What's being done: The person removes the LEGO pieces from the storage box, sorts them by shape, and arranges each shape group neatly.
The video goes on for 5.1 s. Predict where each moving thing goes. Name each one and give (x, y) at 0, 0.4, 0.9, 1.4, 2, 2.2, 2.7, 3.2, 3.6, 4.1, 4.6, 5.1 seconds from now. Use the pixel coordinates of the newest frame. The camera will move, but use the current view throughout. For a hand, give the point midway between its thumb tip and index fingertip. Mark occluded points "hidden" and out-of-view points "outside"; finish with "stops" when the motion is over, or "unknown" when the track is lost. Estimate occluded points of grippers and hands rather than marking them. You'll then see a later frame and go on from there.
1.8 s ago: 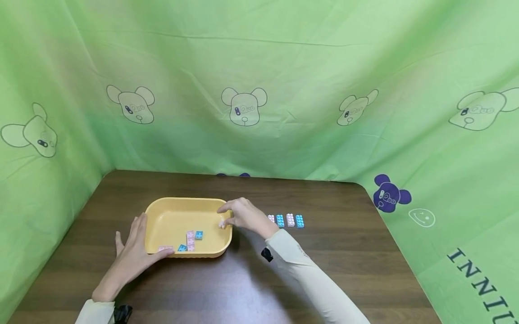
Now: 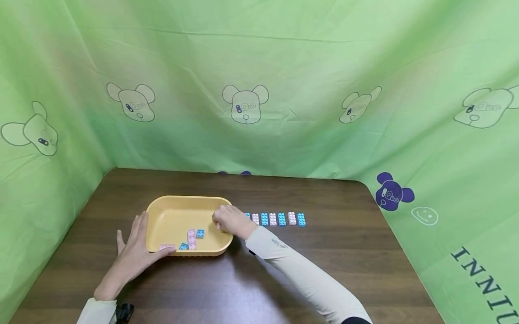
small square pink LEGO brick: hidden (217, 222) (224, 216) (248, 221) (247, 235) stops
right hand: (236, 224) (230, 224) (235, 215) (258, 220) (257, 234) (257, 234) (257, 234) (259, 220) (245, 210) (221, 224) (213, 235) (213, 236)

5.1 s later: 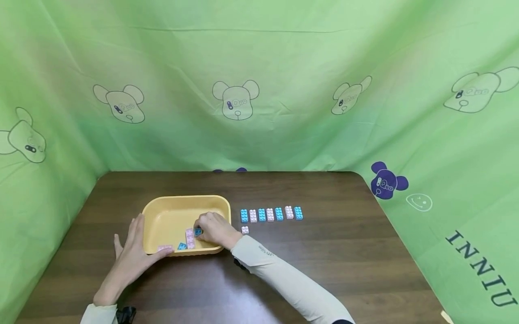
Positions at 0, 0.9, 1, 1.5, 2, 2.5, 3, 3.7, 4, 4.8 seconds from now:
small square blue LEGO brick: (198, 232) (199, 225) (200, 224) (210, 216) (236, 215) (254, 218) (261, 228) (254, 231) stops
right hand: (210, 234) (208, 226) (209, 226) (221, 217) (245, 216) (264, 218) (273, 227) (265, 231) (267, 225) (233, 213)

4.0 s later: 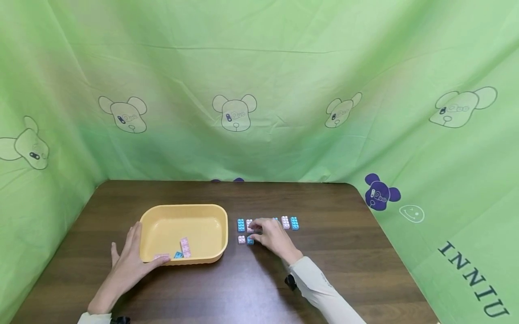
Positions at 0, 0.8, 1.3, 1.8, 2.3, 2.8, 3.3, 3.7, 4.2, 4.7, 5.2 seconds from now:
small square blue LEGO brick: (178, 256) (178, 256) (178, 256) (178, 256) (176, 254) (174, 251) (191, 231) (204, 228) (223, 222) (249, 229) (260, 238)
right hand: (263, 233) (229, 220) (201, 239) (187, 251) (186, 254) (184, 252) (198, 233) (214, 227) (235, 223) (263, 230) (274, 238)

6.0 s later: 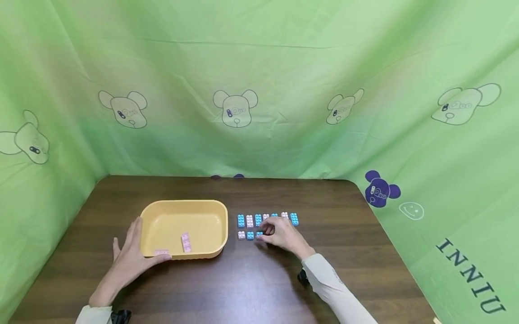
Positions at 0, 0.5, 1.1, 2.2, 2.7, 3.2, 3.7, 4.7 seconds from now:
medium rectangular pink LEGO brick: (161, 252) (161, 252) (161, 252) (161, 252) (161, 252) (161, 252) (160, 250) (170, 240)
right hand: (272, 234) (247, 216) (205, 223) (176, 248) (173, 249) (185, 243) (169, 251) (180, 242)

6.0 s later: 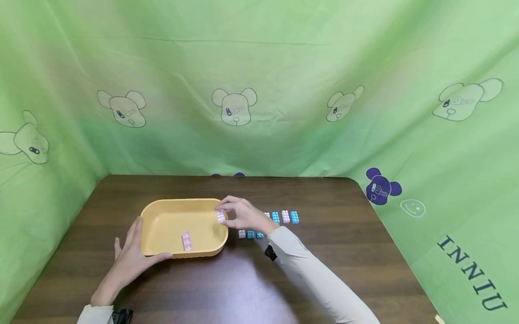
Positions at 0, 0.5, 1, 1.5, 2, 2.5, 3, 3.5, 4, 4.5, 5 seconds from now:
medium rectangular pink LEGO brick: (221, 216) (255, 215) (290, 216) (303, 217) stops
right hand: (232, 216) (267, 215) (302, 214) (314, 217) (315, 215) (285, 203) (226, 213) (198, 235) (194, 243) (195, 243) (200, 239)

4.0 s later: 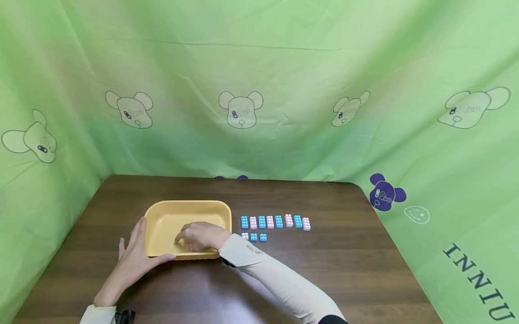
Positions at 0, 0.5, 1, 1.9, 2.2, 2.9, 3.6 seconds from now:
long pink LEGO brick: (188, 244) (188, 243) (190, 239) (203, 231) (208, 229) (246, 235) hidden
right hand: (197, 245) (198, 244) (203, 241) (214, 234) (223, 228) (257, 236) unknown

